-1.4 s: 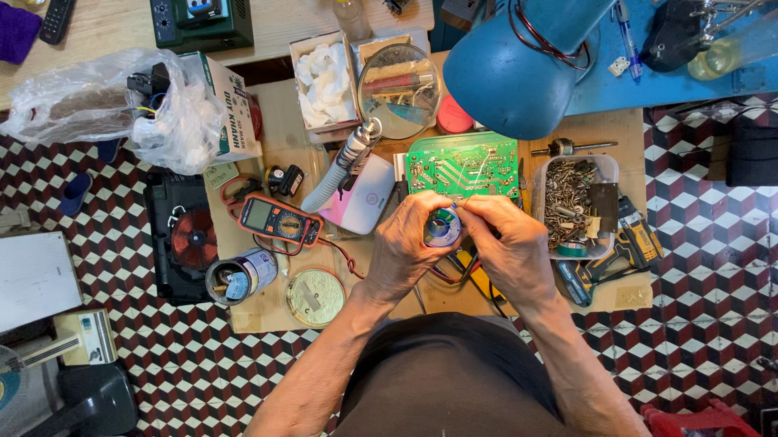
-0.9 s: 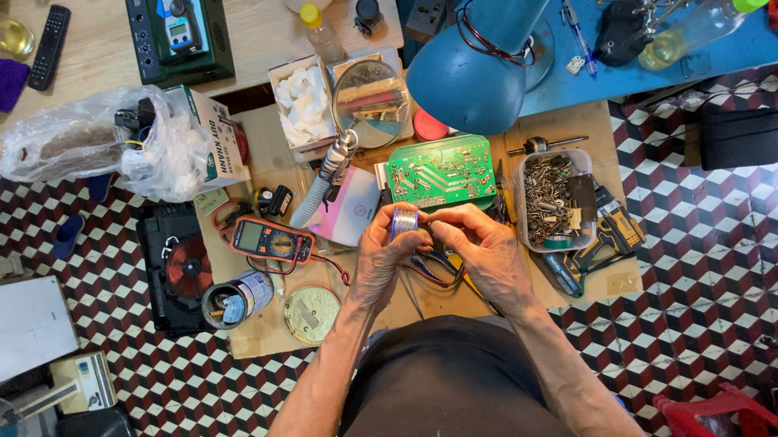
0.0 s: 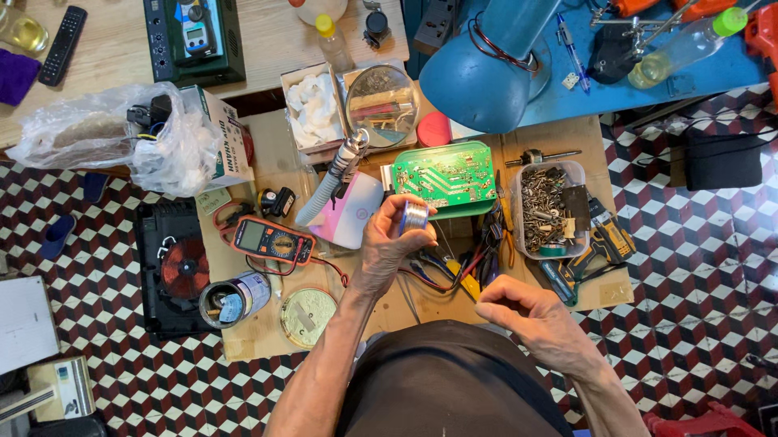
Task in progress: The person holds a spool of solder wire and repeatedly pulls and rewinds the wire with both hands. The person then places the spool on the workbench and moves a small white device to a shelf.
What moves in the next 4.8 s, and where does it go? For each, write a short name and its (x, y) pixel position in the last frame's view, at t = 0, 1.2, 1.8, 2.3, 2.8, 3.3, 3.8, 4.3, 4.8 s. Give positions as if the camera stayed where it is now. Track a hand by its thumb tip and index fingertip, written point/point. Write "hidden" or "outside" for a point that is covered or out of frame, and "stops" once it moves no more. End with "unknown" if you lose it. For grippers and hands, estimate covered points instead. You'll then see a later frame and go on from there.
blue spool of solder wire: (415, 217) (447, 246) (432, 247) (433, 259) (437, 260) (457, 255) (471, 273) (482, 294) (477, 301)
left hand: (429, 235)/(420, 205) (481, 265)/(452, 219) (458, 261)/(444, 220) (460, 271)/(445, 221) (471, 268)/(450, 222) (472, 261)/(451, 215) (488, 263)/(465, 226) (493, 287)/(486, 239) (488, 291)/(487, 243)
right hand: (484, 309)/(484, 318) (472, 225)/(471, 219) (461, 243)/(461, 234) (490, 267)/(486, 260) (497, 277)/(497, 274) (478, 284)/(484, 278) (506, 293)/(507, 291) (503, 262)/(493, 258) (500, 269)/(494, 267)

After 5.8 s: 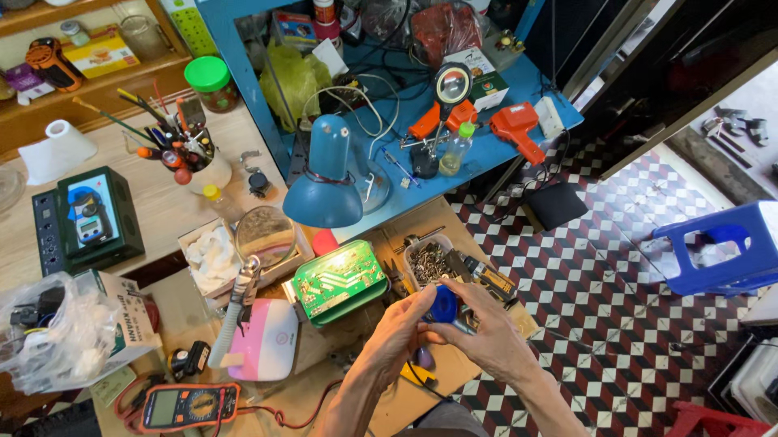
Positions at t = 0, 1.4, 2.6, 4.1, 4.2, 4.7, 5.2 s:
blue spool of solder wire: (442, 303) (296, 189) stops
white and pink gooseneck magnifier lamp: (264, 337) (264, 337) (240, 313) (204, 331) (204, 331) (204, 331) (236, 316)
left hand: (424, 288)/(447, 304) (246, 375)/(261, 355) (230, 319)/(225, 284) (258, 354)/(285, 340) (268, 353)/(287, 336) (215, 359)/(194, 352) (260, 344)/(246, 339)
right hand: (435, 327)/(446, 277) (370, 297)/(375, 279) (327, 327)/(331, 306) (319, 359)/(314, 316) (297, 379)/(286, 336) (289, 344)/(293, 321) (244, 296)/(243, 289)

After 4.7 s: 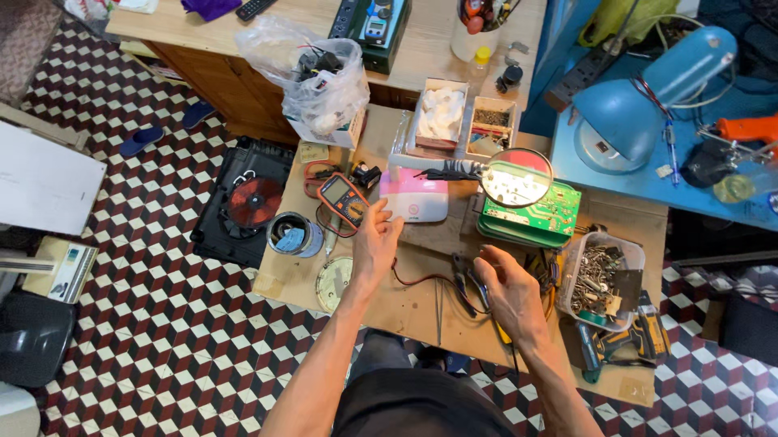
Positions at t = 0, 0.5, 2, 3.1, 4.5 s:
white and pink gooseneck magnifier lamp: (415, 194) (425, 201) outside hidden hidden
small box of white tissues: (441, 115) (441, 115) (441, 115) (441, 115) (413, 134)
left hand: (401, 221)/(385, 202) (412, 234)/(399, 220) outside unknown
right hand: (479, 263)/(484, 247) (450, 193)/(450, 187) outside outside (478, 176)/(479, 183)

